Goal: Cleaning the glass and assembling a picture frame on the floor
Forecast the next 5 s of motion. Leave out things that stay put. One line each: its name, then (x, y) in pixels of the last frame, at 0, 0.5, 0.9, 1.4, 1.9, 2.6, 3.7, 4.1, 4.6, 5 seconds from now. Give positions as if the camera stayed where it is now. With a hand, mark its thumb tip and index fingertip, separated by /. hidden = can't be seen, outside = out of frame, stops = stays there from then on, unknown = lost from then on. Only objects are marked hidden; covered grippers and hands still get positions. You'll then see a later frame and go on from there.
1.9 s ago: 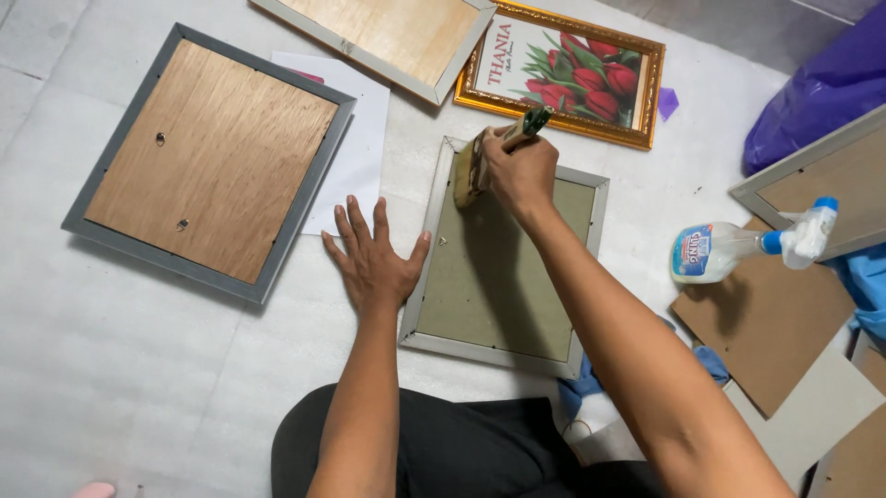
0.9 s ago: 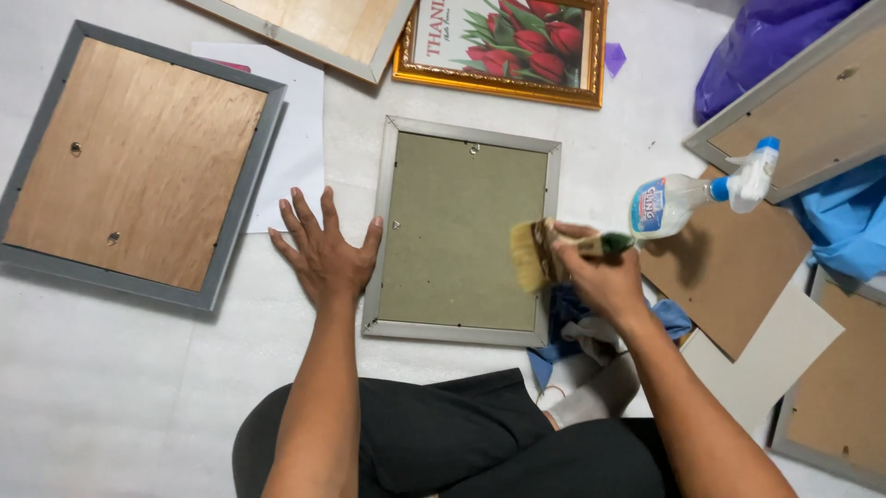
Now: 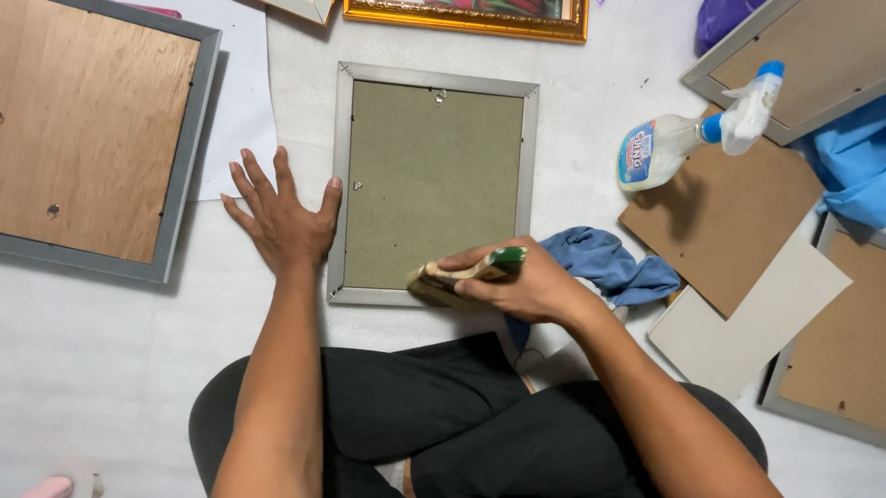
wide paintbrush with green-tipped wooden handle: (460, 274) (466, 265) (497, 278) (392, 293) (372, 293) (538, 254) (400, 260) (411, 68) (556, 97) (491, 244)
right hand: (461, 290)/(446, 270) (464, 274)/(451, 255) (491, 284)/(485, 275) (388, 297)/(379, 276) (369, 304)/(360, 283) (535, 254)/(528, 241) (389, 261)/(388, 248) (404, 51)/(398, 43) (549, 88)/(546, 74) (484, 246)/(476, 229)

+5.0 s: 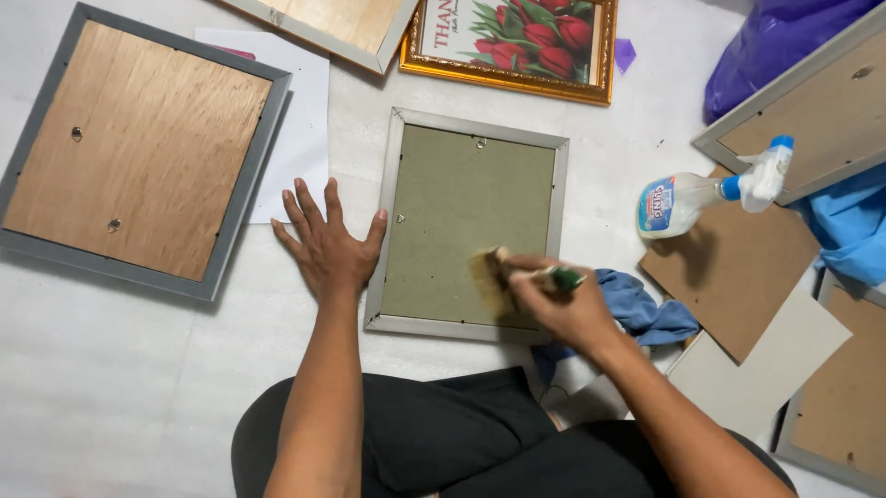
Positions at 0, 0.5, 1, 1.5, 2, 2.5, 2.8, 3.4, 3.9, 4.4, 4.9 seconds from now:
wide paintbrush with green-tipped wooden handle: (519, 279) (504, 301) (559, 248) (456, 323) (602, 198) (586, 213) (603, 210) (621, 192) (624, 203) stops
blue and white cleaning cloth bundle: (630, 311) (630, 311) (630, 311) (630, 311) (630, 311) (630, 311) (630, 311) (630, 311) (622, 311) (619, 269) (607, 272)
right hand: (515, 281)/(506, 265) (502, 307)/(487, 290) (552, 258)/(542, 238) (459, 349)/(432, 313) (593, 212)/(589, 186) (586, 250)/(574, 220) (616, 250)/(585, 219) (618, 260)/(602, 201) (594, 312)/(606, 267) (598, 246)/(606, 238) (555, 244)/(551, 230)

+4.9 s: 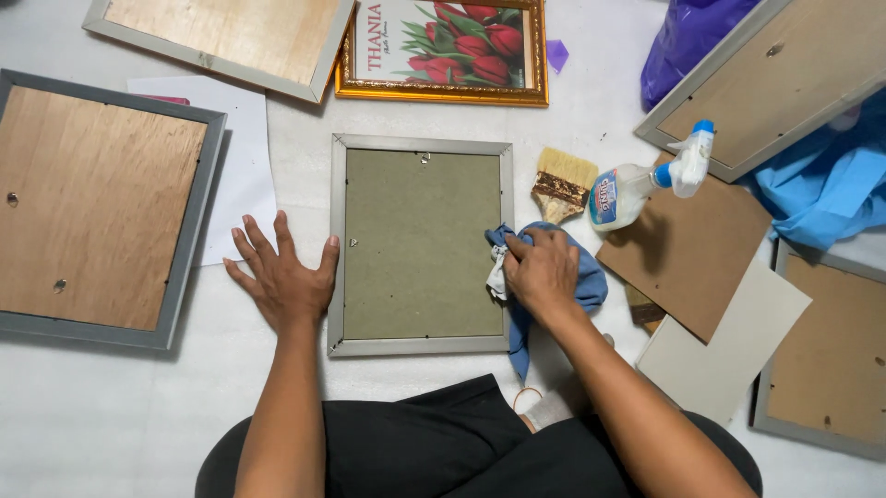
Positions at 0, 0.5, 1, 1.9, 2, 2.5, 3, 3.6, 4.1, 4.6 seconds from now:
blue and white cleaning cloth bundle: (543, 279) (542, 277) (548, 307) (555, 307) (556, 308) (560, 310) (570, 307) (570, 302) (569, 305) (560, 295)
left hand: (335, 236)/(280, 216) (339, 238)/(287, 217) (344, 237)/(292, 217) (347, 237)/(294, 218) (348, 238)/(295, 219) (349, 239)/(297, 220) (349, 246)/(294, 217) (352, 246)/(295, 217) (351, 244)/(296, 217) (349, 235)/(296, 214)
right hand: (510, 253)/(506, 239) (516, 243)/(509, 229) (521, 277)/(515, 262) (523, 288)/(513, 266) (519, 279)/(512, 266) (520, 282)/(511, 270) (516, 266)/(533, 293) (519, 266)/(527, 279) (519, 268)/(520, 277) (523, 255)/(515, 245)

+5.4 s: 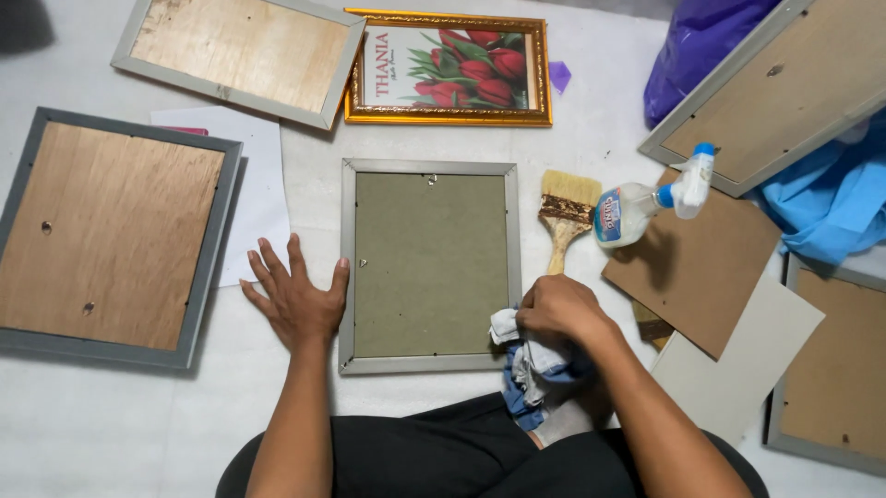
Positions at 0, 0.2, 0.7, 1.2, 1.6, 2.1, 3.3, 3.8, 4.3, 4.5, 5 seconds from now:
blue and white cleaning cloth bundle: (540, 362) (511, 385) (456, 382) (528, 394) (440, 361) (402, 327) (411, 271) (418, 262) (429, 255) (447, 247) (498, 292)
left hand: (346, 258)/(294, 238) (340, 259)/(289, 240) (342, 262)/(289, 241) (342, 261)/(290, 241) (334, 260)/(294, 242) (328, 259)/(291, 241) (342, 255)/(291, 237) stops
right hand: (523, 313)/(522, 314) (484, 343)/(479, 350) (394, 375)/(383, 356) (533, 364)/(532, 362) (373, 344)/(364, 325) (370, 290)/(369, 261) (365, 197)/(356, 182) (390, 186)/(388, 173) (435, 185)/(449, 185) (458, 172)/(475, 182) (521, 270)/(525, 243)

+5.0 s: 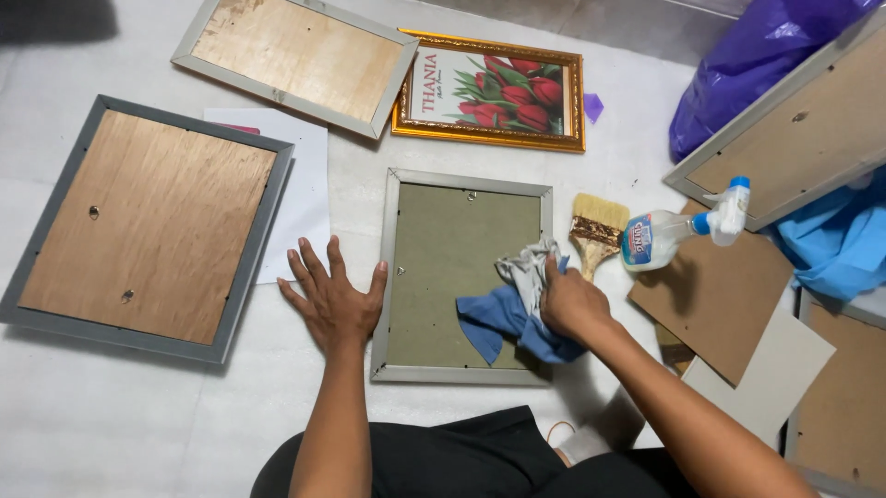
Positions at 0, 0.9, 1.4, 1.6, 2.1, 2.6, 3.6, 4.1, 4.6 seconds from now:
wide paintbrush with green-tipped wooden handle: (594, 243) (594, 243) (594, 243) (594, 243) (594, 243) (594, 243) (594, 243) (593, 243) (615, 228)
blue and white cleaning cloth bundle: (523, 307) (553, 358) (559, 365) (568, 343) (531, 307) (473, 324) (579, 368) (646, 334) (646, 334)
right hand: (548, 287)/(551, 262) (554, 332)/(551, 325) (540, 344)/(530, 339) (523, 311)/(509, 291) (488, 355)/(495, 300) (475, 354)/(457, 325) (575, 337)/(593, 330) (571, 288)/(601, 276) (612, 266)/(605, 243)

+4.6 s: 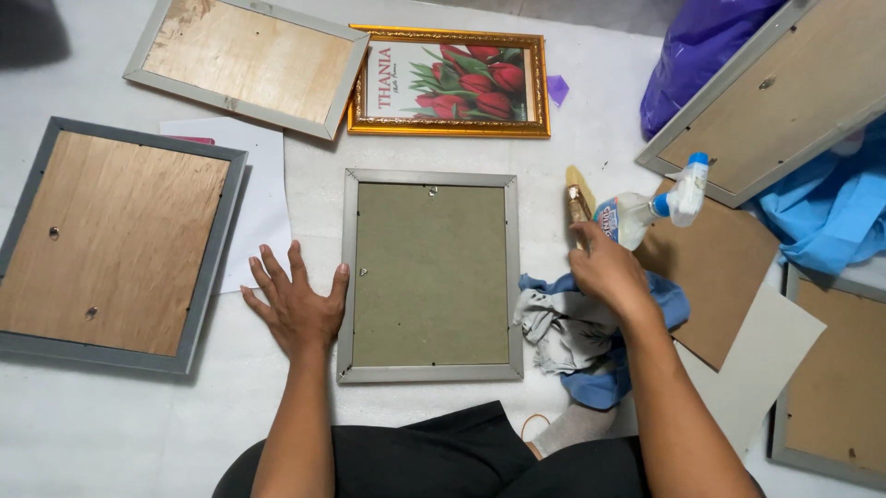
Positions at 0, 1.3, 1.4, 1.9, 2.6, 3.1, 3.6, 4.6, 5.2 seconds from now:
wide paintbrush with green-tipped wooden handle: (580, 214) (554, 274) (535, 282) (493, 327) (478, 345) (482, 317) (383, 358) (504, 311) (471, 335)
right hand: (579, 255)/(574, 231) (551, 278)/(542, 260) (534, 289)/(525, 271) (491, 346)/(484, 339) (490, 360)/(476, 350) (481, 316)/(472, 307) (382, 360)/(380, 351) (506, 305)/(501, 299) (473, 328)/(461, 315)

